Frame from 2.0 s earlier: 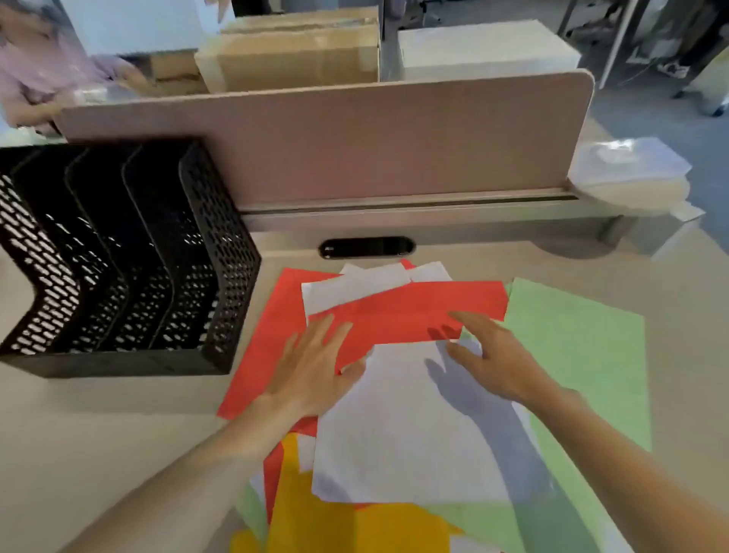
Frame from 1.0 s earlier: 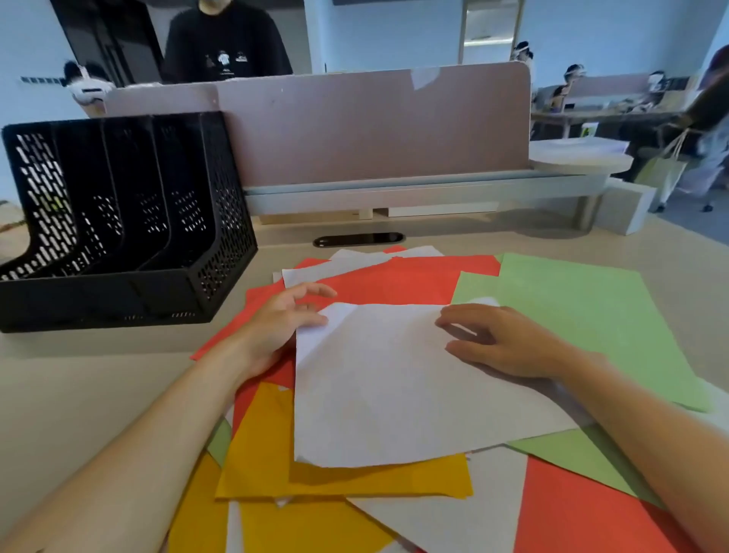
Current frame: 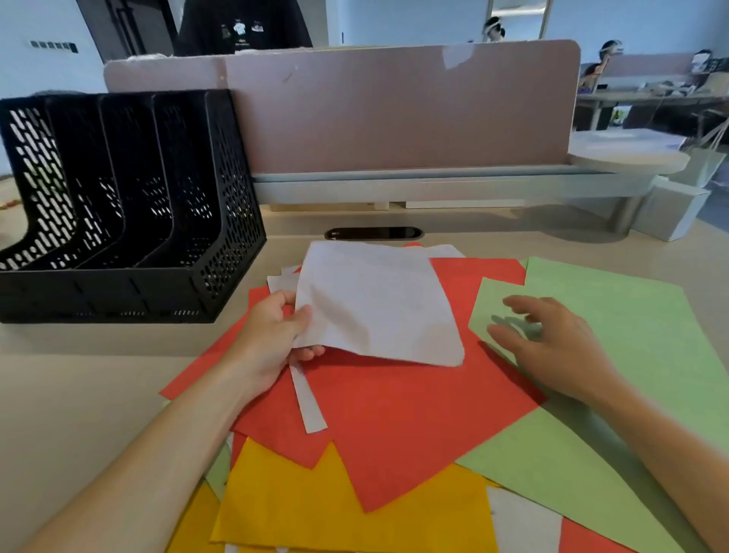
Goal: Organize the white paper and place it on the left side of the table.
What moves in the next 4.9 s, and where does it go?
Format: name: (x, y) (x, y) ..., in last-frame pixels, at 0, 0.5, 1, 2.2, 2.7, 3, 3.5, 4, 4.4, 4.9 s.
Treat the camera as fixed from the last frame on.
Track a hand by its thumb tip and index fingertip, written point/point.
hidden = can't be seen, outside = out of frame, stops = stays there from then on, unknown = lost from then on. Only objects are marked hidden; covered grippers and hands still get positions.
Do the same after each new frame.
white paper sheet: (378, 304) (433, 320) (438, 337) (438, 328) (453, 328) (454, 321) (371, 320) (315, 247) (177, 299) outside
white paper sheet: (285, 285) (285, 285) (285, 285) (344, 333) (346, 335) (331, 326) (332, 378) (313, 348) (172, 417) outside
red paper sheet: (416, 405) (416, 405) (416, 405) (476, 455) (503, 474) (532, 491) (513, 514) outside stops
left hand: (309, 308)/(315, 306) (380, 359)/(387, 326) (295, 317)/(285, 304) (345, 330)/(343, 305) (325, 332)/(342, 312) (311, 339)/(318, 329) (324, 326)/(325, 316) (242, 292)/(243, 240) (81, 342)/(82, 279) outside
right hand: (491, 326)/(498, 305) (499, 346)/(497, 316) (505, 351)/(482, 314) (497, 342)/(475, 321) (515, 342)/(491, 325) (518, 338)/(495, 308) (425, 327)/(415, 296) (398, 265)/(419, 273) (277, 295)/(278, 299) (86, 429)/(77, 423)

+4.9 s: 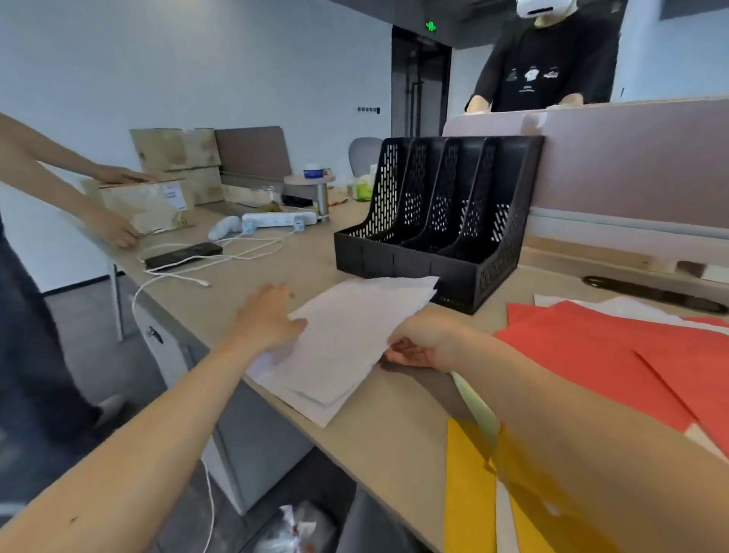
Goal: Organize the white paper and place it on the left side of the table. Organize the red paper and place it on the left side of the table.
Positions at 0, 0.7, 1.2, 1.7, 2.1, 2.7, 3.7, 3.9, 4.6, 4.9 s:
white paper sheet: (342, 339) (296, 308) (409, 323) stops
white paper sheet: (302, 401) (217, 314) hidden hidden hidden hidden hidden hidden hidden hidden
red paper sheet: (689, 388) (689, 388) (689, 388) outside outside (718, 427) outside outside outside outside
red paper sheet: (581, 359) (581, 359) (555, 375) (577, 386) (556, 366) (532, 407) hidden hidden hidden hidden
red paper sheet: hidden hidden hidden hidden hidden (572, 321) (572, 324) (583, 306) outside hidden
left hand: (306, 319)/(296, 297) (303, 317)/(292, 298) (551, 347)/(506, 333) (568, 366)/(530, 339) (559, 341)/(538, 324) (584, 363)/(585, 377) (564, 342)/(550, 349) (534, 272)/(528, 278) outside outside
right hand: (391, 346)/(385, 340) (391, 317)/(391, 322) (686, 336)/(692, 352) outside outside outside outside outside outside outside

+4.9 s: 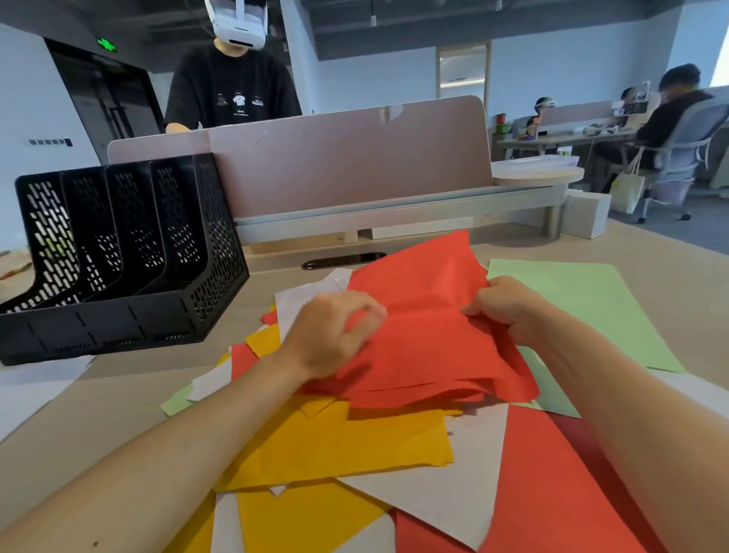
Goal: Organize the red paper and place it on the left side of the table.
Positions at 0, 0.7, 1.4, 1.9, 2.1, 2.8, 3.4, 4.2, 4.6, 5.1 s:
red paper sheet: (433, 331) (501, 312) (469, 307) (450, 328) (470, 341) (453, 332) (428, 322) (413, 328) (396, 343) (399, 347)
red paper sheet: hidden (402, 318) (350, 282) (370, 299) (405, 323) (405, 299) hidden hidden hidden hidden
red paper sheet: (243, 359) (243, 359) (243, 359) (243, 359) (243, 359) (243, 359) (243, 359) (243, 359) (241, 388) (203, 355)
left hand: (382, 309)/(379, 321) (416, 293)/(392, 280) (320, 239)/(325, 245) (418, 248)/(420, 244) (465, 291)/(458, 286) (385, 285)/(352, 282) (368, 296)/(360, 303) (260, 343)/(232, 348) (253, 366)/(247, 360) (195, 281)/(197, 305)
right hand: (473, 319)/(465, 309) (561, 309)/(562, 308) (528, 312)/(525, 312) (486, 315)/(478, 312) (484, 272)/(479, 287) (493, 313)/(490, 307) (494, 298)/(486, 297) (458, 318)/(457, 319) (441, 330)/(443, 332) (437, 333)/(440, 336)

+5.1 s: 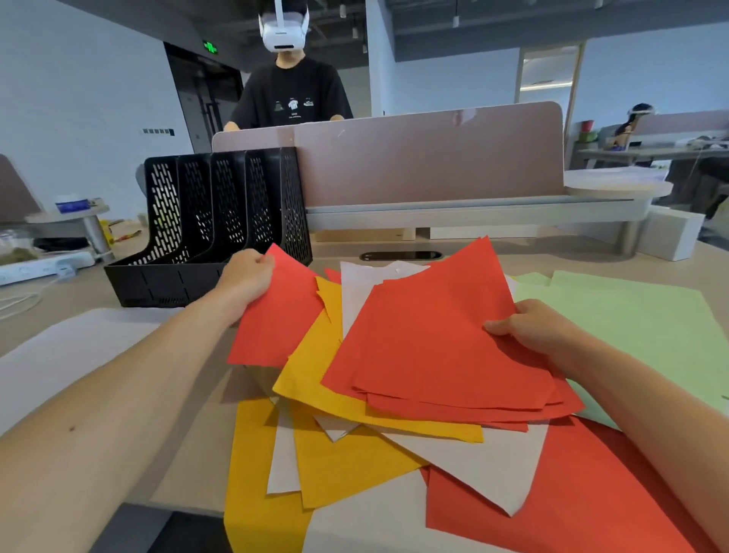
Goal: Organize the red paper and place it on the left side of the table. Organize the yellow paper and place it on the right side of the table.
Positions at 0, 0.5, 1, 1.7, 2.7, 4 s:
red paper sheet: (444, 336) (448, 336) (486, 356) (381, 294) (136, 390) (92, 396)
red paper sheet: (277, 314) (311, 223) (435, 326) hidden hidden hidden
yellow paper sheet: (251, 485) (251, 485) (251, 485) (251, 485) (251, 485) (257, 438)
left hand: (273, 255)/(272, 275) (282, 172)/(277, 194) (434, 374)/(449, 361) (338, 279)/(330, 261) (71, 369)/(85, 359) (292, 527)/(365, 502)
right hand: (484, 330)/(486, 333) (490, 330)/(491, 332) (483, 297)/(479, 308) (426, 272)/(423, 270) (226, 359)/(218, 353) (401, 402)/(403, 408)

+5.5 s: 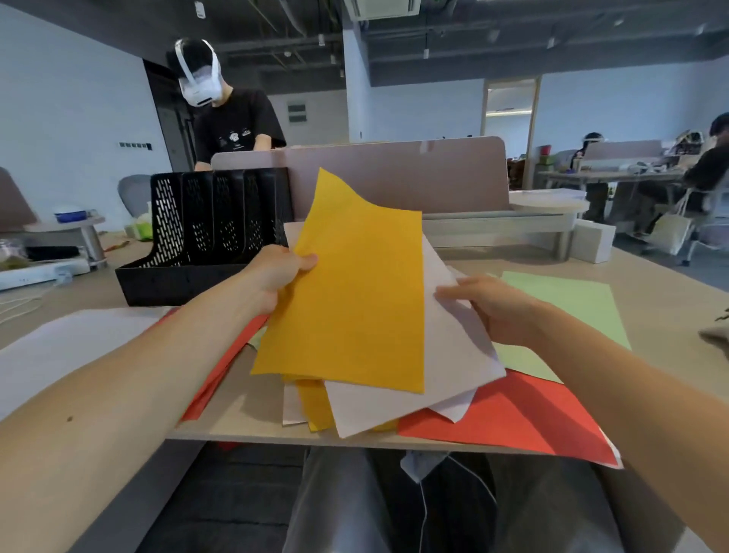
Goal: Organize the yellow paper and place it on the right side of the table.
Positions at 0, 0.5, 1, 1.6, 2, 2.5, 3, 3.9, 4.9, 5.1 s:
white paper sheet: (444, 348) (450, 256) (359, 258) (80, 334) (61, 339) (114, 320) stops
yellow paper sheet: (353, 291) (325, 338) (333, 340) (333, 340) (333, 340) (333, 340) (342, 352) (420, 325) (413, 328) (410, 328)
yellow paper sheet: hidden hidden hidden hidden hidden hidden hidden (323, 311) (305, 291) (304, 301)
left hand: (321, 261)/(318, 267) (305, 321)/(295, 305) (278, 251)/(301, 286) (24, 340)/(2, 347) outside (129, 269)/(129, 276) (322, 321)/(307, 313) (307, 292)/(302, 297) (289, 278)/(292, 279) (304, 296)/(305, 292)
right hand: (436, 289)/(426, 304) (501, 277)/(491, 277) (411, 269)/(405, 275) (161, 335)/(158, 327) (112, 343)/(110, 337) (251, 286)/(257, 293) (414, 297)/(424, 302) (452, 307)/(464, 309) (438, 310)/(451, 313) (436, 309)/(449, 313)

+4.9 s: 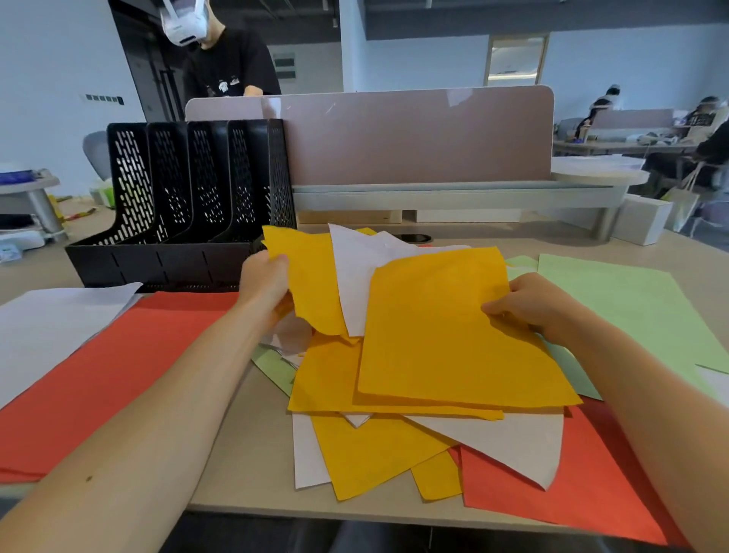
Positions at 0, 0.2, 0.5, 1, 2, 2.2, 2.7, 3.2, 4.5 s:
yellow paper sheet: (450, 331) (447, 330) (443, 327) (463, 333) (423, 336) (422, 336) (419, 354) (460, 334) (461, 338)
yellow paper sheet: (310, 279) (309, 292) (322, 230) (414, 267) (404, 306) (409, 318) (411, 342) (454, 324) (454, 329)
yellow paper sheet: hidden hidden hidden hidden hidden hidden hidden (350, 384) (304, 268)
left hand: (288, 263)/(293, 264) (308, 286)/(309, 281) (283, 215)/(291, 245) (408, 305)/(413, 294) (344, 249)/(360, 261) (385, 281)/(367, 266) (361, 266)/(358, 261) (338, 285)/(326, 294) (306, 210)/(292, 214)
right hand: (480, 306)/(494, 310) (477, 305)/(491, 310) (482, 305)/(488, 310) (491, 264)/(474, 280) (472, 302)/(460, 296) (458, 292)/(446, 289) (454, 300)/(443, 298) (489, 308)/(500, 304) (489, 306)/(492, 304)

